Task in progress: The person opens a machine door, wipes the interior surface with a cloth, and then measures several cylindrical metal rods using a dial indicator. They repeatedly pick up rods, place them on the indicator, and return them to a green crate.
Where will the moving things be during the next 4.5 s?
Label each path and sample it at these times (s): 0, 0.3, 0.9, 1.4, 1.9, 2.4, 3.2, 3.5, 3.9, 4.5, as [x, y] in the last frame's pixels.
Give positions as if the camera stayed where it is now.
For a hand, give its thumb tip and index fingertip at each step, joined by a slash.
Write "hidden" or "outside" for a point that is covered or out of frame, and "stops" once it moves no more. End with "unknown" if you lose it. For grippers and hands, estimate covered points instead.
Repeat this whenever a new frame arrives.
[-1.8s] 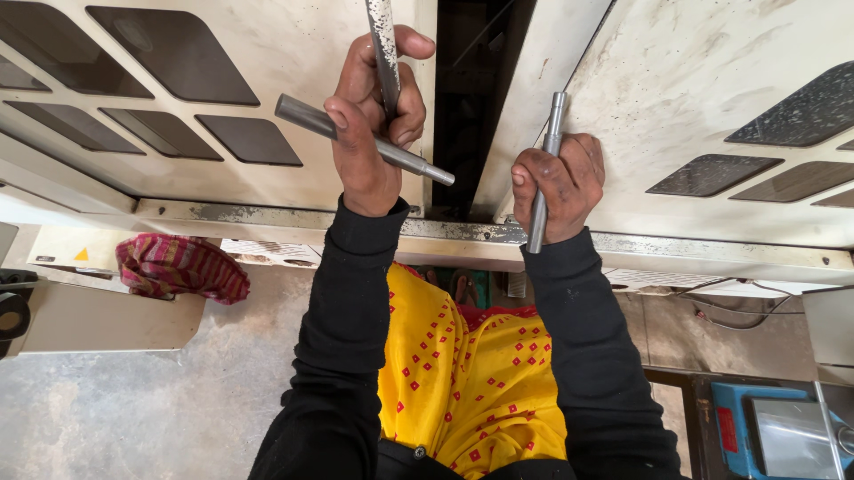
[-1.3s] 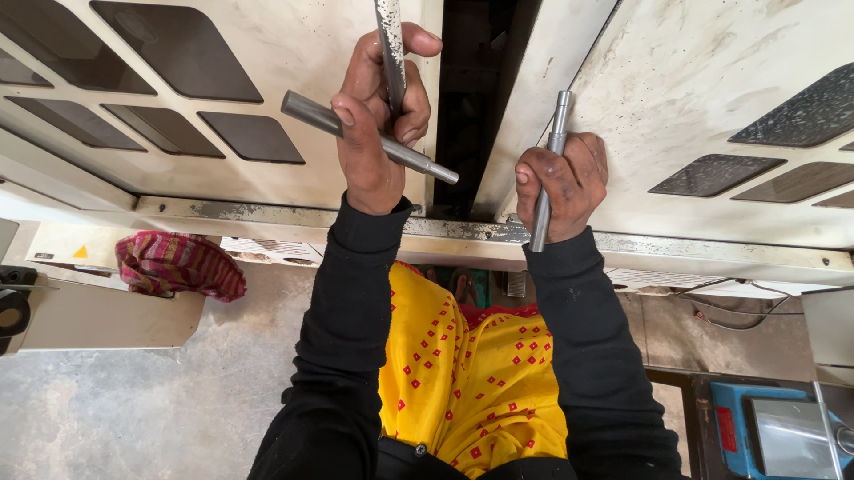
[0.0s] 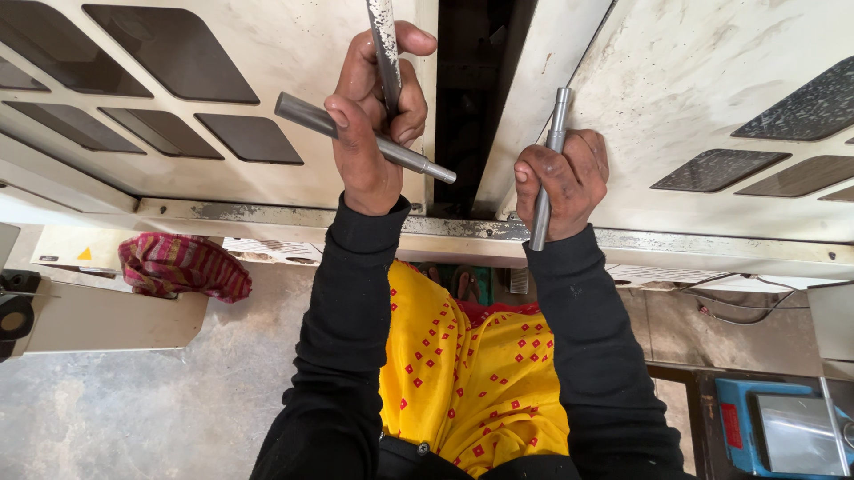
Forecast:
cream sliding machine door with windows: [224, 101] [223, 100] [226, 100] [226, 102] [226, 102] [224, 101] [225, 103] [226, 103] [223, 103] [168, 110]
stepped steel rod: [366, 139] [364, 138] [367, 139] [371, 139] [373, 139] [371, 137] [371, 138] [372, 139] [357, 134] [256, 132]
left hand: [321, 114]/[421, 53] [321, 112]/[421, 54] [326, 114]/[423, 54] [331, 114]/[428, 52] [334, 114]/[431, 52] [332, 114]/[429, 52] [332, 117]/[429, 52] [333, 116]/[430, 51] [322, 108]/[419, 57] [217, 96]/[290, 53]

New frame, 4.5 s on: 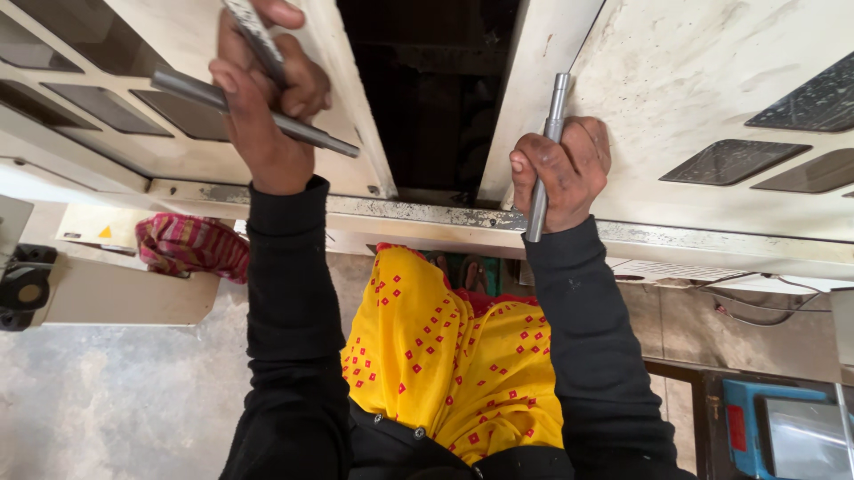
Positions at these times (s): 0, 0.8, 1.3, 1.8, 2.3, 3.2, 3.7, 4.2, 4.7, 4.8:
cream sliding machine door with windows: [167, 91] [91, 114] [85, 117] [89, 119] stops
stepped steel rod: [255, 115] [148, 97] [135, 97] [136, 98] stops
left hand: [214, 77]/[289, 34] [132, 36]/[152, 38] [118, 41]/[140, 55] [110, 44]/[143, 60] [112, 44]/[143, 56] [111, 41]/[135, 35] [114, 43]/[142, 44] [120, 48]/[137, 52] [126, 47]/[146, 51] [125, 47]/[148, 48]

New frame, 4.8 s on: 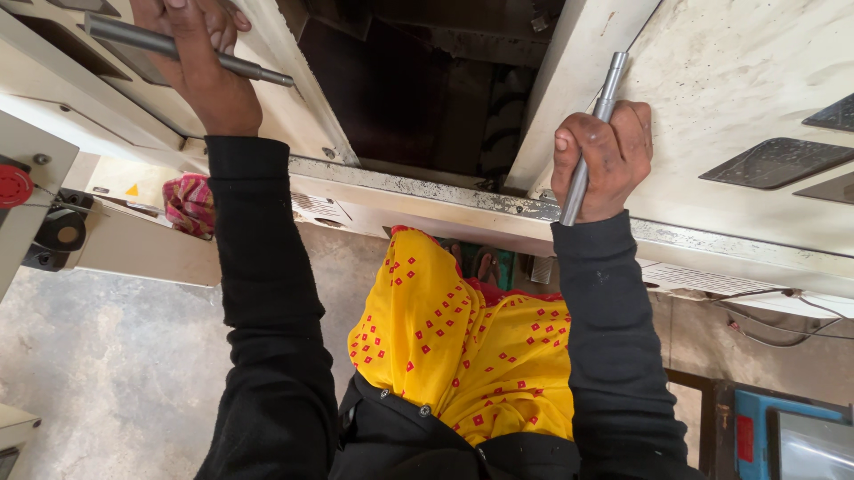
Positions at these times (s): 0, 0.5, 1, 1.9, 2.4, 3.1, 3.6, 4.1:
cream sliding machine door with windows: [143, 69] [145, 73] [151, 77] [153, 79] [154, 78] [117, 57] [110, 37] [132, 56]
cream sliding machine door with speckled windows: [737, 115] [737, 115] [737, 115] [737, 115] [741, 111] [784, 124] outside hidden
stepped steel rod: [190, 51] [194, 50] [199, 52] [212, 52] [213, 48] [165, 32] outside [132, 74]
stepped steel rod: [594, 139] [598, 139] [605, 139] [611, 138] [607, 137] [677, 147] outside outside
left hand: outside/[199, 3] [188, 0]/outside [199, 4]/outside [211, 2]/outside outside outside outside [102, 4]/outside
right hand: [559, 125]/[566, 129] [562, 123]/[572, 127] [570, 124]/[579, 126] [578, 121]/[586, 122] [573, 122]/[584, 126] [647, 128]/[661, 147] outside [839, 204]/outside

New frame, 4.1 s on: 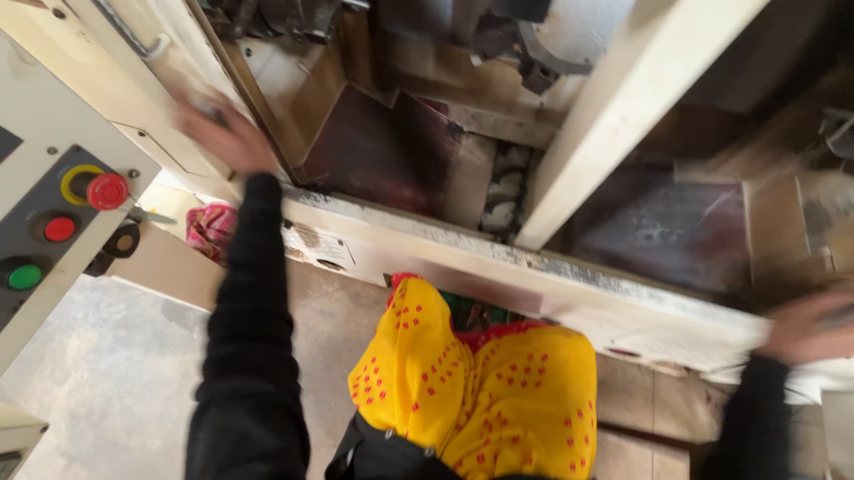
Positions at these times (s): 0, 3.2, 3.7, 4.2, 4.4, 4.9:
stepped steel rod: [209, 113] [408, 220] [401, 217] [389, 210] [377, 199] [627, 279]
shiny machined steel rod: hidden [412, 197] [404, 198] [391, 193] [382, 186] [604, 247]
left hand: [202, 57]/[124, 41] [407, 219]/[401, 192] [398, 221]/[397, 191] [388, 210]/[387, 183] [378, 195]/[380, 170] [629, 279]/[616, 235]

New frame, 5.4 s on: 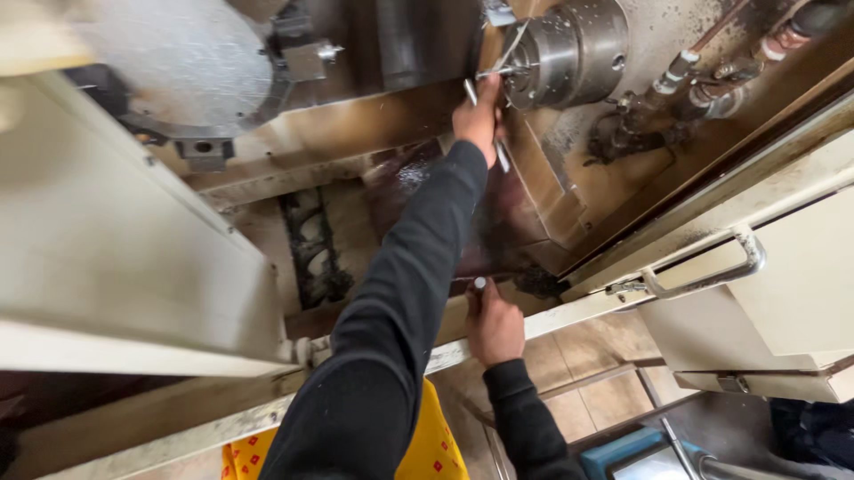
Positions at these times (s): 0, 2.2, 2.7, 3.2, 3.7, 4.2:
shiny machined steel rod: [487, 125] [399, 346] [396, 351] [409, 343] [412, 350] [412, 354]
shiny machined steel rod: [499, 71] [408, 337] [405, 341] [415, 335] [420, 341] [419, 344]
left hand: [498, 55]/[506, 74] [400, 355]/[405, 329] [397, 356]/[403, 331] [407, 350]/[414, 326] [414, 355]/[414, 337] [415, 355]/[416, 339]

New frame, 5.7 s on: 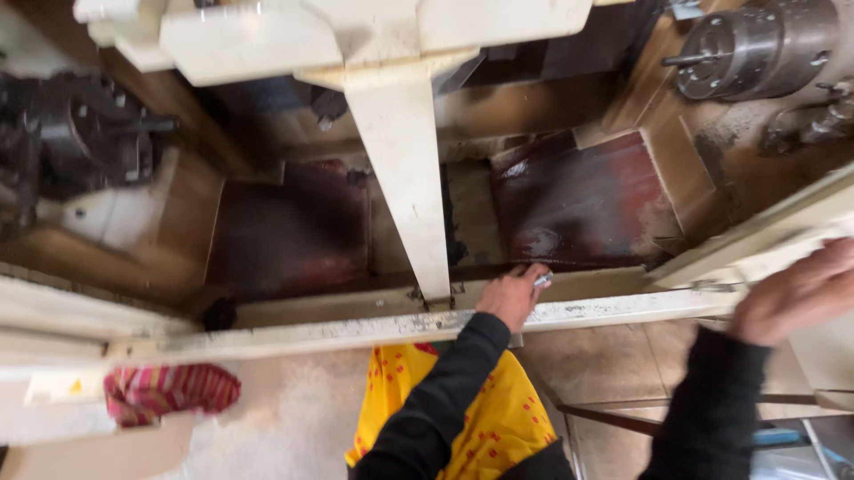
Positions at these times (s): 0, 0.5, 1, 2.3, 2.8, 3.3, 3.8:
cream sliding machine door with windows: [73, 313] [73, 313] [73, 313] hidden [200, 292] [334, 297] [334, 297]
cream sliding machine door with speckled windows: [774, 240] [571, 256] [486, 265] [547, 234] [584, 291] [480, 239] [480, 239]
shiny machined steel rod: [540, 281] [424, 297] outside hidden [424, 314] [400, 374] [521, 405]
shiny machined steel rod: [546, 276] [432, 285] hidden hidden [434, 306] [421, 384] hidden
left hand: [543, 283]/[546, 267] [438, 294]/[427, 276] outside unknown
right hand: [847, 243]/[824, 246] [565, 250]/[570, 240] [527, 224]/[525, 240] [495, 224]/[501, 208] [481, 262]/[491, 259] [426, 412]/[442, 367] [592, 473]/[597, 475]

